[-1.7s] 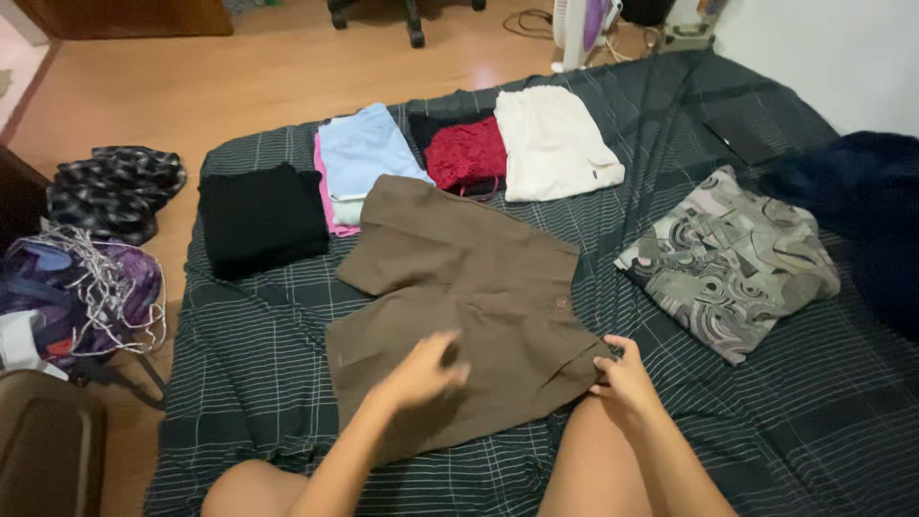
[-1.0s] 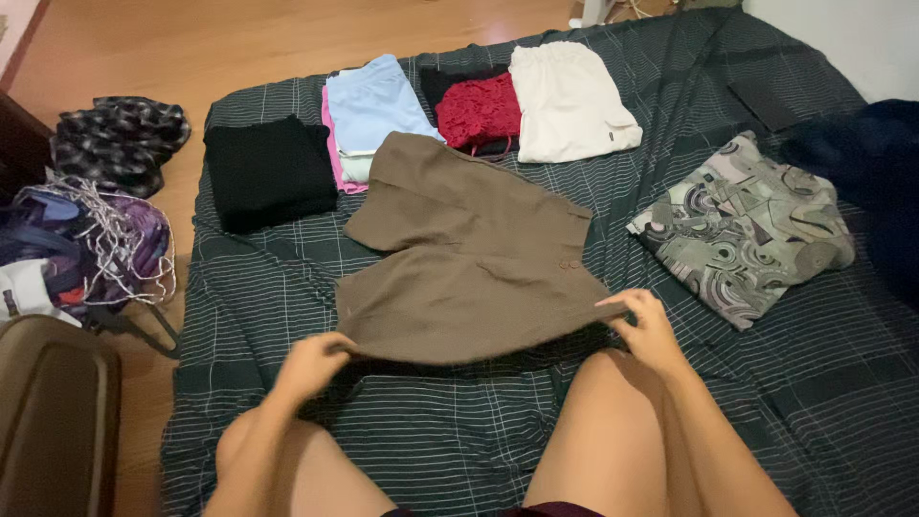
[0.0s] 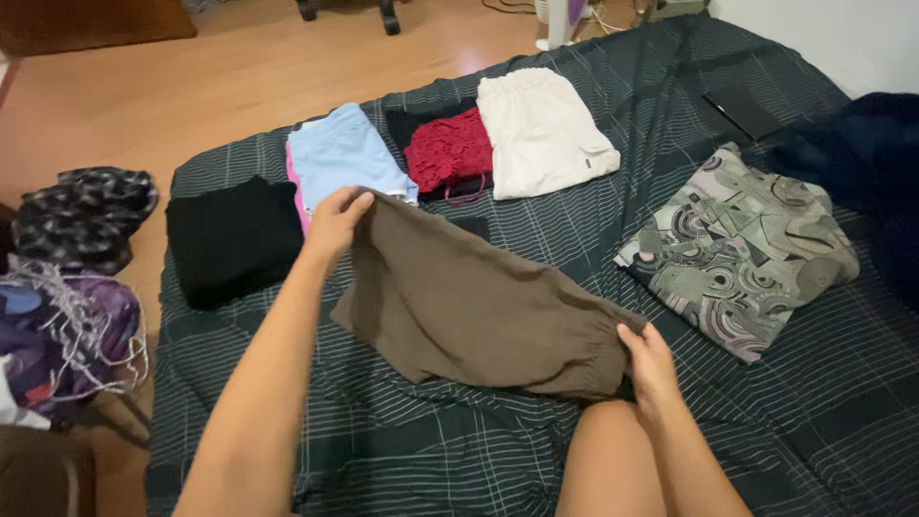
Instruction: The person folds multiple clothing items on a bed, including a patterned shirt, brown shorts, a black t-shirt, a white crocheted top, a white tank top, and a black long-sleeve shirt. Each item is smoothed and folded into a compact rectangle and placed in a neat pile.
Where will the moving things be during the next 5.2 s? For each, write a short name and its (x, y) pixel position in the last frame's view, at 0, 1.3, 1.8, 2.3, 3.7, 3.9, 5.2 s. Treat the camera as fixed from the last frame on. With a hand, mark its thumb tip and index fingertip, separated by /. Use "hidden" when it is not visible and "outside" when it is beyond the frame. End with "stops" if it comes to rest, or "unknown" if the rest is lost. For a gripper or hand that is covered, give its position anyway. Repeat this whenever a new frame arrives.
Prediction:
brown shorts: (474, 310) (447, 320) (472, 358) (473, 360) (475, 350) (480, 353) (482, 361)
left hand: (368, 202)/(370, 197) (331, 343)/(334, 335) (350, 435)/(336, 453) (365, 306)/(338, 296) (353, 430)/(357, 423) (359, 405)/(360, 413) (493, 432)/(481, 386)
right hand: (624, 330)/(617, 323) (575, 343)/(569, 346) (609, 316)/(630, 323) (601, 297)/(604, 306) (467, 430)/(466, 416) (478, 407)/(482, 395) (623, 341)/(632, 351)

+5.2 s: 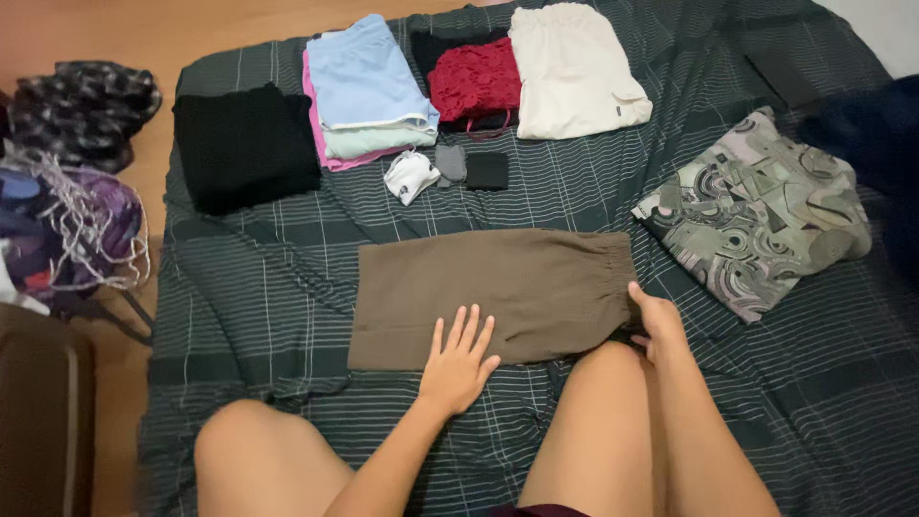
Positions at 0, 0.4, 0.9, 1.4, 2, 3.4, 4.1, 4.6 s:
brown shorts: (491, 294) (476, 296) (435, 292) (423, 299) (402, 301) (160, 38) (237, 119) (238, 123)
left hand: (500, 358)/(491, 316) (461, 300)/(450, 281) (398, 291)/(398, 272) (388, 333)/(336, 314) (376, 339)/(405, 347) (89, 61)/(98, 39) (187, 170)/(175, 168) outside
right hand: (631, 288)/(636, 300) (579, 265)/(596, 240) (395, 355)/(389, 315) (469, 313)/(499, 287) (433, 327)/(441, 290) (232, 41)/outside (299, 130)/(297, 112) (127, 164)/(99, 126)

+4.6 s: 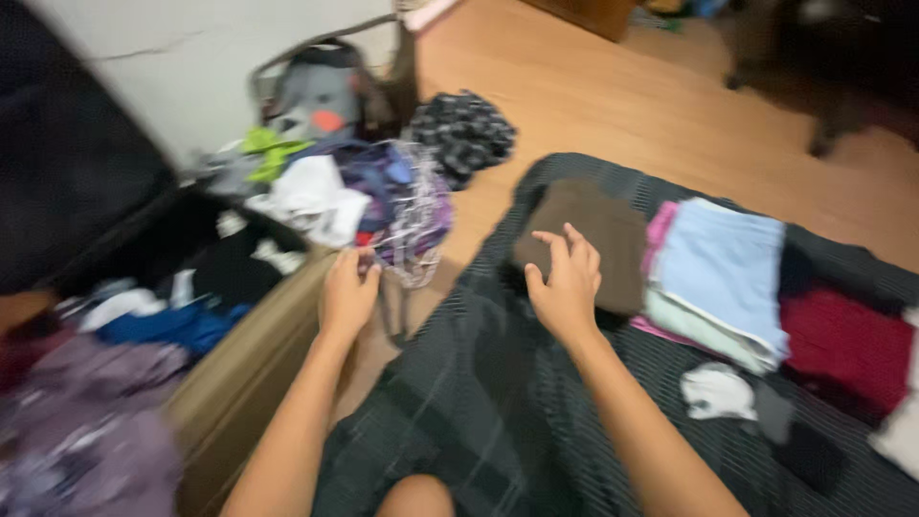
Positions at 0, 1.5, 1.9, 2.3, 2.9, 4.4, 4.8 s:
black garment with red trim: (237, 270) (233, 284) (234, 262) (399, 276) outside outside outside
left hand: (376, 269)/(368, 256) (248, 368)/(187, 331) (228, 375)/(172, 322) (205, 334)/(185, 305) outside/(527, 431) outside outside/(648, 498)
right hand: (529, 270)/(539, 235) (235, 311)/(260, 297) (231, 259)/(249, 240) (412, 282)/(421, 247) outside/(723, 469) outside outside

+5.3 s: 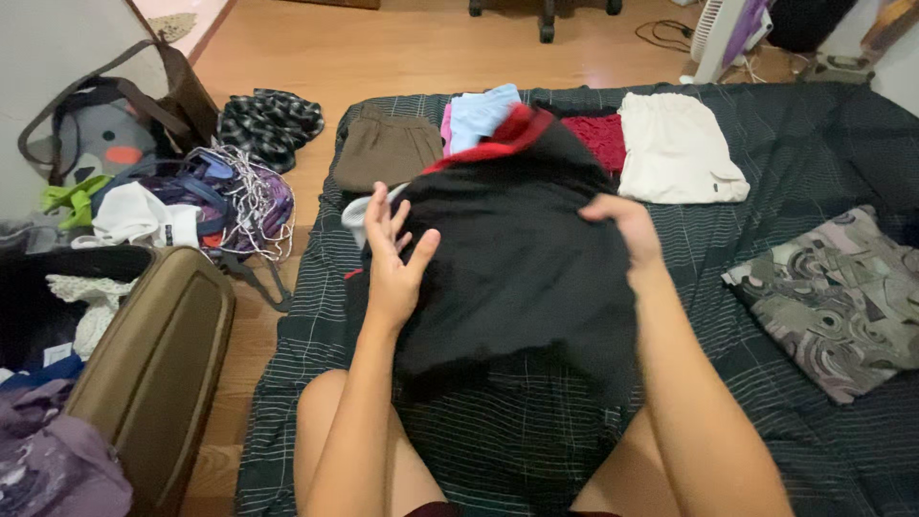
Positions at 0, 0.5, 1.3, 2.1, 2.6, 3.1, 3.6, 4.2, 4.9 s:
black garment with red trim: (503, 266) (535, 316) (549, 313) (532, 313) (508, 327) (497, 332) (547, 283) (711, 136) (678, 175)
left hand: (432, 239)/(378, 193) (453, 320)/(419, 312) (492, 295)/(485, 293) (475, 318)/(450, 318) (424, 277)/(433, 279) (455, 322)/(430, 336) (498, 218)/(475, 205) (689, 45)/(694, 19) (635, 191)/(621, 165)
right hand: (595, 215)/(583, 218) (633, 313)/(640, 293) (487, 328)/(510, 286) (584, 324)/(600, 302) (587, 360)/(607, 337) (574, 310)/(590, 302) (642, 265)/(637, 260) (819, 105)/(843, 80) (727, 188)/(721, 201)

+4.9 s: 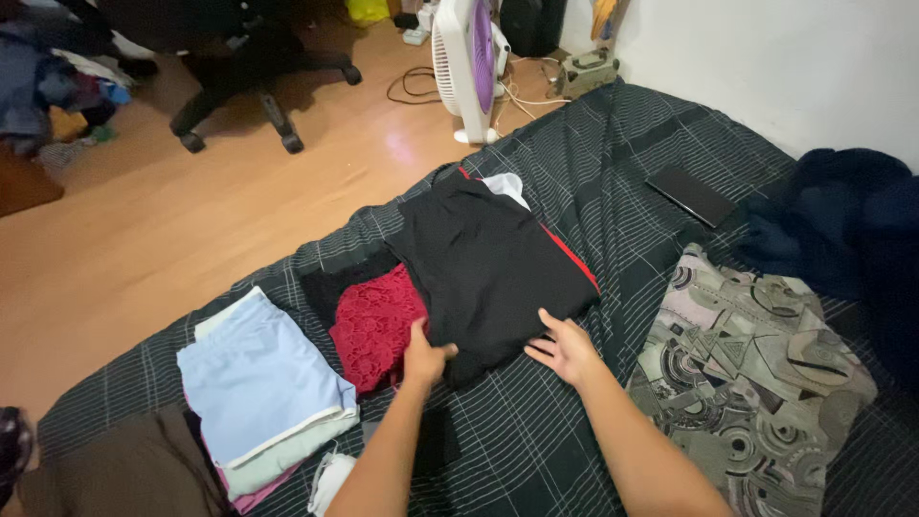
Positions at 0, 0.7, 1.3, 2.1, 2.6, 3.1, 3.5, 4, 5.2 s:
black garment with red trim: (491, 273) (462, 287) stops
left hand: (453, 351)/(423, 320) (375, 442)/(355, 423) outside unknown
right hand: (542, 315)/(545, 317) (460, 414)/(468, 404) outside unknown

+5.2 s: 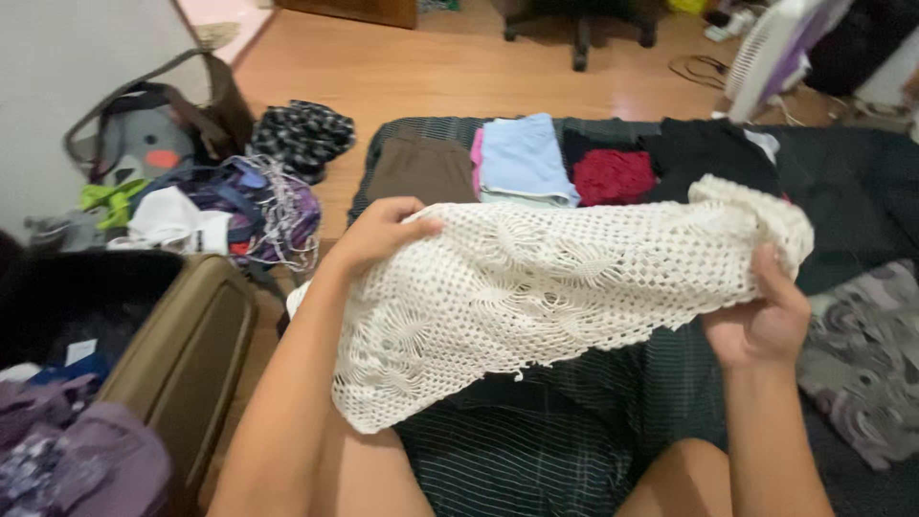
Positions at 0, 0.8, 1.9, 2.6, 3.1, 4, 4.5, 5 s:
white crocheted top: (546, 287) (564, 341) (523, 356) (516, 350) (522, 350) (480, 344) (459, 352) (556, 306)
left hand: (439, 227)/(433, 228) (430, 335)/(432, 336) (414, 355)/(407, 348) (419, 359)/(405, 347) (419, 359)/(405, 347) (409, 346)/(412, 337) (435, 364)/(422, 341) (543, 277)/(540, 251)
right hand: (765, 252)/(734, 216) (727, 339)/(709, 322) (572, 418)/(554, 392) (557, 303)/(568, 271) (551, 375)/(534, 348) (518, 333)/(520, 289) (474, 380)/(469, 368) (625, 333)/(553, 343)

